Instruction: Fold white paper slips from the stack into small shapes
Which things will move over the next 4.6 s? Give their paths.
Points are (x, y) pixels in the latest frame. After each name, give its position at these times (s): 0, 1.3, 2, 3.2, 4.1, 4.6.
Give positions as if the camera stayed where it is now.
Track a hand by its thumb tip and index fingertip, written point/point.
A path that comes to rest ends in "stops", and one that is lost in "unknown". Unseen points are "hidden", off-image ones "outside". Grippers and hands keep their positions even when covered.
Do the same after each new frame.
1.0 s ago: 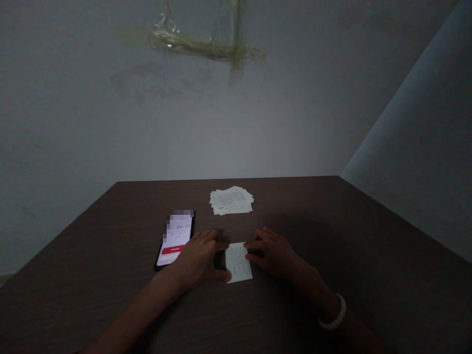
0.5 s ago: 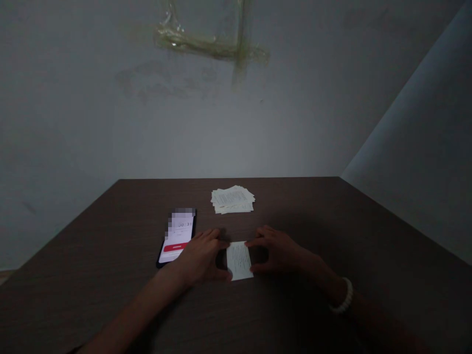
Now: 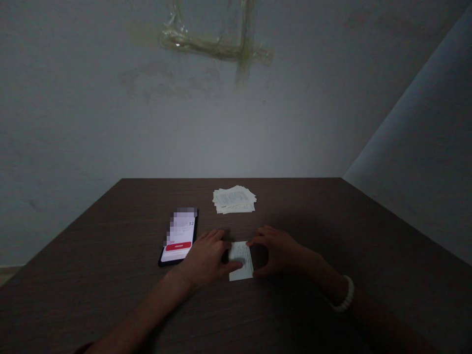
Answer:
white printed paper slip: (241, 261) (253, 238) (253, 238) (252, 238) (245, 243) (243, 248)
left hand: (241, 264)/(232, 253) (238, 272)/(251, 253) (239, 274)/(249, 254) (239, 275)/(249, 257) (236, 258)/(239, 253) (234, 256)/(238, 242)
right hand: (257, 279)/(248, 247) (265, 248)/(266, 249) (265, 250)/(265, 248) (267, 256)/(256, 248) (257, 244)/(254, 231) (255, 249)/(251, 237)

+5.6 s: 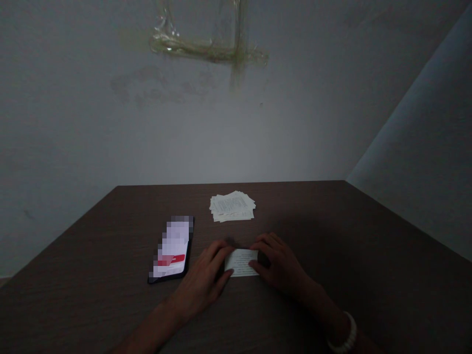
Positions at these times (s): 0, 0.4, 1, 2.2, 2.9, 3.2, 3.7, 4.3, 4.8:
left hand: (228, 270)/(236, 252) (229, 269)/(233, 248) (228, 275)/(234, 258) (228, 270)/(234, 266) (228, 269)/(231, 266) (230, 271)/(231, 265) (232, 270)/(233, 260) (231, 271)/(232, 257) (231, 273)/(233, 249)
right hand: (254, 262)/(252, 252) (254, 256)/(254, 260) (258, 254)/(254, 255) (256, 260)/(250, 262) (263, 263)/(255, 268) (271, 258)/(262, 264) (255, 272)/(249, 264) (255, 270)/(248, 253) (255, 270)/(247, 253)

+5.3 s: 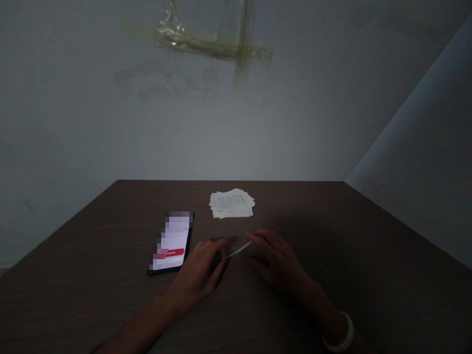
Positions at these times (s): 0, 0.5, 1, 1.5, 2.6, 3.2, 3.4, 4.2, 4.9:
white printed paper slip: (238, 249) (242, 260) (243, 259) (236, 268) (235, 272) (240, 256) (244, 269) stops
left hand: (222, 260)/(228, 243) (228, 273)/(237, 273) (233, 277)/(239, 275) (224, 261)/(227, 264) (227, 256)/(233, 262) (230, 258)/(230, 265) (234, 266)/(232, 276) (233, 261)/(233, 259) (234, 262)/(234, 261)
right hand: (254, 259)/(248, 237) (257, 254)/(249, 252) (251, 253)/(247, 243) (251, 257)/(248, 254) (243, 273)/(239, 263) (245, 263)/(244, 257) (246, 263)/(244, 251) (244, 261)/(245, 258) (245, 259)/(245, 260)

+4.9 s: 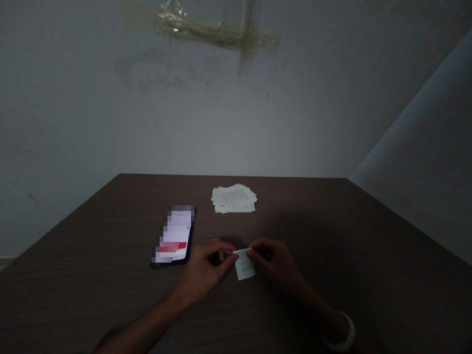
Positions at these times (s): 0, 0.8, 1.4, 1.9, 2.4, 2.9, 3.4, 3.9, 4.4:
white printed paper slip: (244, 265) (245, 266) (245, 267) (246, 269) (247, 282) (247, 282) (244, 275) (243, 271) (245, 267)
left hand: (236, 256)/(236, 255) (238, 257)/(236, 260) (237, 258)/(236, 261) (236, 257)/(235, 263) (239, 264)/(240, 273) (239, 264)/(240, 275) (237, 259)/(238, 268) stops
right hand: (247, 253)/(247, 255) (248, 253)/(247, 256) (248, 253)/(249, 259) (249, 255)/(250, 261) (244, 266)/(244, 267) (244, 265)/(245, 268) (249, 259)/(247, 261) (249, 255)/(248, 259) (251, 251)/(252, 259)

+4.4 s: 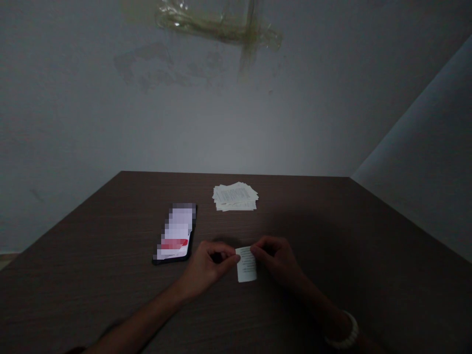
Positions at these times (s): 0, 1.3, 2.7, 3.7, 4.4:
left hand: (239, 257)/(239, 263) (236, 249)/(235, 255) (235, 263)/(239, 259) (236, 266)/(238, 258) (236, 267)/(238, 257)
right hand: (252, 249)/(253, 256) (246, 253)/(246, 258) (248, 257)/(245, 256) (264, 260)/(262, 263) (252, 265)/(242, 259)

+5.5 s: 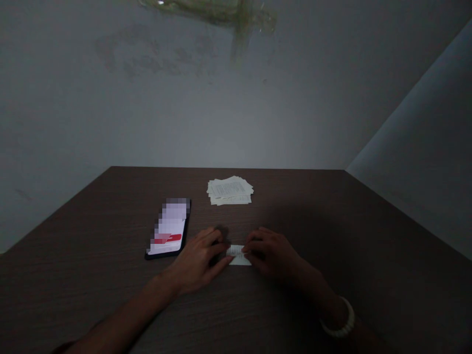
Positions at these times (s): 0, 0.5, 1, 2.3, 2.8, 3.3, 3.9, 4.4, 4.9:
white printed paper slip: (238, 256) (237, 247) (243, 253) (243, 253) (241, 250) (235, 251) (239, 265) (236, 262) (240, 263)
left hand: (231, 259)/(231, 254) (226, 248)/(226, 255) (223, 261)/(236, 249) (228, 268)/(235, 265) (227, 266)/(235, 263) (227, 260)/(230, 242) (228, 260)/(232, 262) (225, 255)/(233, 253) (223, 265)/(237, 257)
right hand: (248, 255)/(244, 255) (246, 249)/(243, 236) (253, 245)/(238, 234) (249, 261)/(242, 251) (248, 255)/(244, 238) (249, 245)/(244, 241) (249, 253)/(246, 253) (250, 258)/(242, 255) (256, 257)/(245, 257)

